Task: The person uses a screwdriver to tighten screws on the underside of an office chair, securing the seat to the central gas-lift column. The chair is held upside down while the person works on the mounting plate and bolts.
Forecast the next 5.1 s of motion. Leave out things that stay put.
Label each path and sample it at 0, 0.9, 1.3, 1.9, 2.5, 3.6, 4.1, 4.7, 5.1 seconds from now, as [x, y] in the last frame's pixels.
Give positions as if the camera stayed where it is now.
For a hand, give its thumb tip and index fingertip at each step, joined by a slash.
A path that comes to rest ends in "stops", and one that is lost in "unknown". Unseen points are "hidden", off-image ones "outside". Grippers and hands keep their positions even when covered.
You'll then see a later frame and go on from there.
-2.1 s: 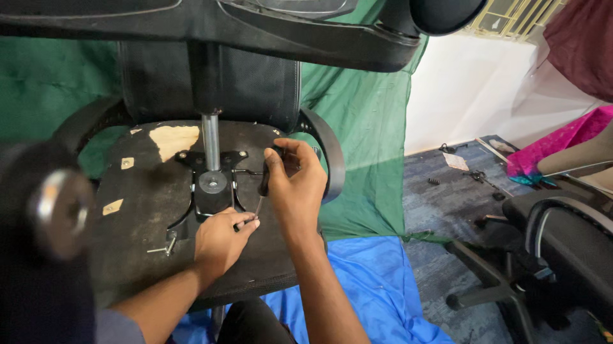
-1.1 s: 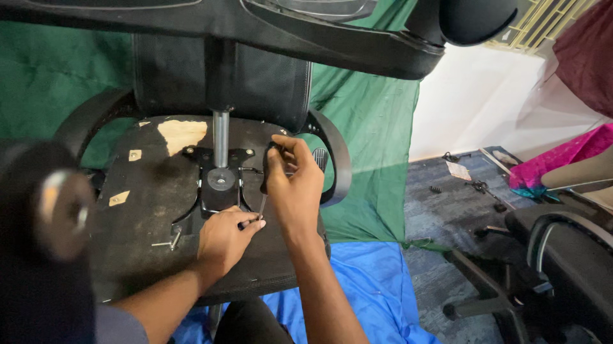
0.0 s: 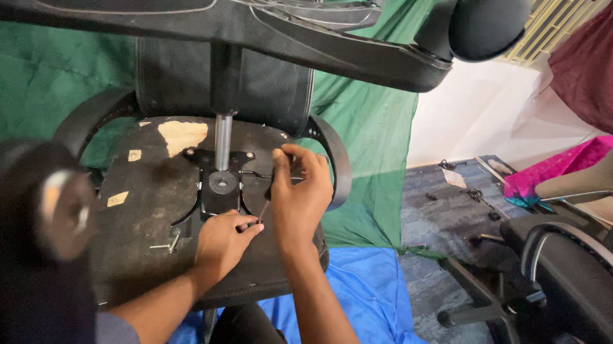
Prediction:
right hand: [278, 154]/[287, 151] [280, 157]/[286, 151] [278, 154]/[284, 155] [284, 156]/[290, 150] [276, 154]/[291, 156] [292, 152]/[297, 146] [287, 150]/[294, 145] [270, 155]/[285, 153] [276, 152]/[294, 151]

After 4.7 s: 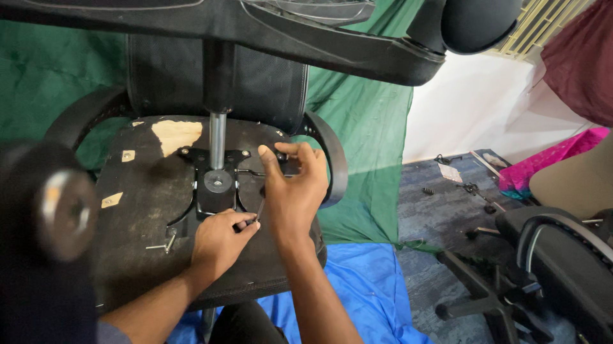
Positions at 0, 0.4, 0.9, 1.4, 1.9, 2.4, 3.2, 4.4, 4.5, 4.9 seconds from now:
right hand: [265, 152]/[280, 150] [272, 149]/[289, 147] [270, 151]/[279, 147] [266, 146]/[278, 139] [270, 145]/[279, 138] [268, 149]/[276, 135] [275, 148]/[280, 140] [269, 148]/[275, 142] [276, 146]/[282, 141] [270, 148]/[280, 140]

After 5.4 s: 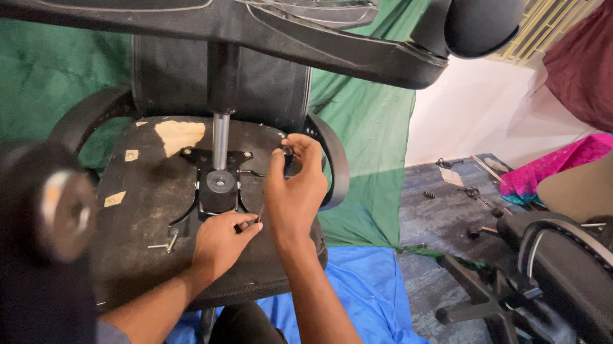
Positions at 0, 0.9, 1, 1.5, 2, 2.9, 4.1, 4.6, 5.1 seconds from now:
black-handled screwdriver: [269, 181] [269, 179] [267, 179] [266, 181] [268, 183] [267, 183] [268, 182] [269, 179] [304, 173]
right hand: [279, 148]/[289, 139] [283, 148]/[287, 140] [278, 150]/[281, 143] [270, 150]/[283, 147] [270, 150]/[281, 149] [267, 147]/[279, 148] [277, 150]/[284, 143] [261, 155]/[278, 144] [293, 158]/[307, 150]

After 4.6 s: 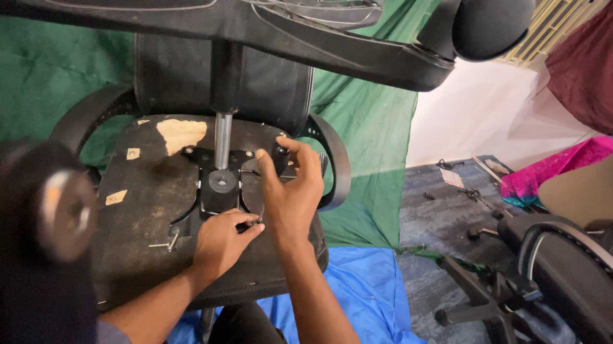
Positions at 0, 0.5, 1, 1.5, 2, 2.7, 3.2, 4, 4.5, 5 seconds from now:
black-handled screwdriver: [272, 178] [307, 172] [301, 178] [302, 176] [308, 180] [310, 185] [287, 191] [243, 197] [239, 193] [236, 191]
small silver screw: [261, 222] [258, 222] [260, 224] [261, 231] [260, 231] [240, 238] hidden hidden hidden hidden
left hand: [261, 227]/[256, 221] [260, 225]/[255, 219] [264, 226]/[256, 223] [261, 236]/[261, 229] [264, 245]/[261, 225] [247, 241]/[244, 229] [233, 239]/[226, 234] [247, 229]/[243, 238] stops
right hand: [264, 154]/[281, 144] [295, 157]/[310, 149] [292, 167]/[301, 158] [292, 166]/[301, 160] [298, 166]/[307, 164] [298, 168]/[307, 164] [279, 172]/[290, 166] [234, 179]/[235, 167] [300, 197]/[308, 202] [303, 197]/[312, 201]

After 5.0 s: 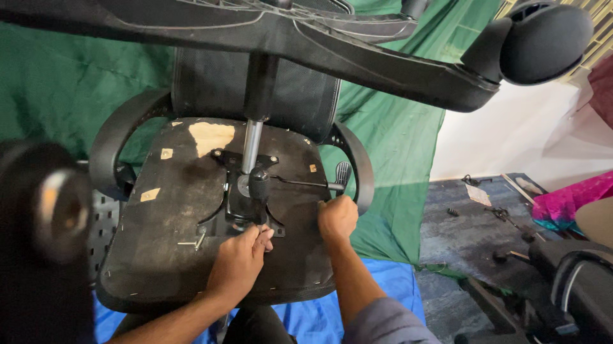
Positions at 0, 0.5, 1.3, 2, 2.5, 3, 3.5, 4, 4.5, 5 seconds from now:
black-handled screwdriver: [259, 195] [259, 194] [258, 196] [272, 197] [311, 188] [307, 190] [303, 188] [302, 189] stops
left hand: [271, 232]/[266, 239] [270, 233]/[266, 241] [270, 233]/[264, 239] [273, 233]/[274, 234] [279, 234]/[272, 215] [276, 232]/[275, 209] [276, 231]/[274, 223] [275, 232]/[277, 221] [276, 232]/[271, 226] [281, 234]/[273, 228]
right hand: [322, 204]/[331, 208] [321, 201]/[334, 194] [282, 221]/[284, 231] [288, 189]/[284, 162] [310, 175]/[324, 149] [308, 180]/[318, 155] [305, 180]/[313, 154] [304, 180]/[313, 154] [295, 180]/[306, 153] [298, 169]/[314, 153]

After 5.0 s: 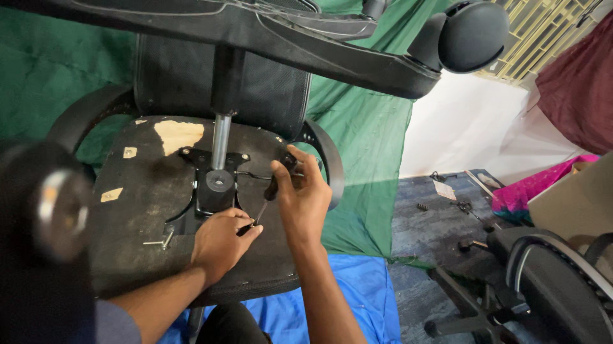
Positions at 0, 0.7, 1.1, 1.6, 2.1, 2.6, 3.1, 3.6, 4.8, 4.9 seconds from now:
right hand: [273, 162]/[288, 147] [267, 158]/[279, 151] [271, 160]/[282, 157] [270, 155]/[277, 148] [277, 153]/[281, 145] [271, 149]/[277, 143] [271, 153]/[278, 153] stops

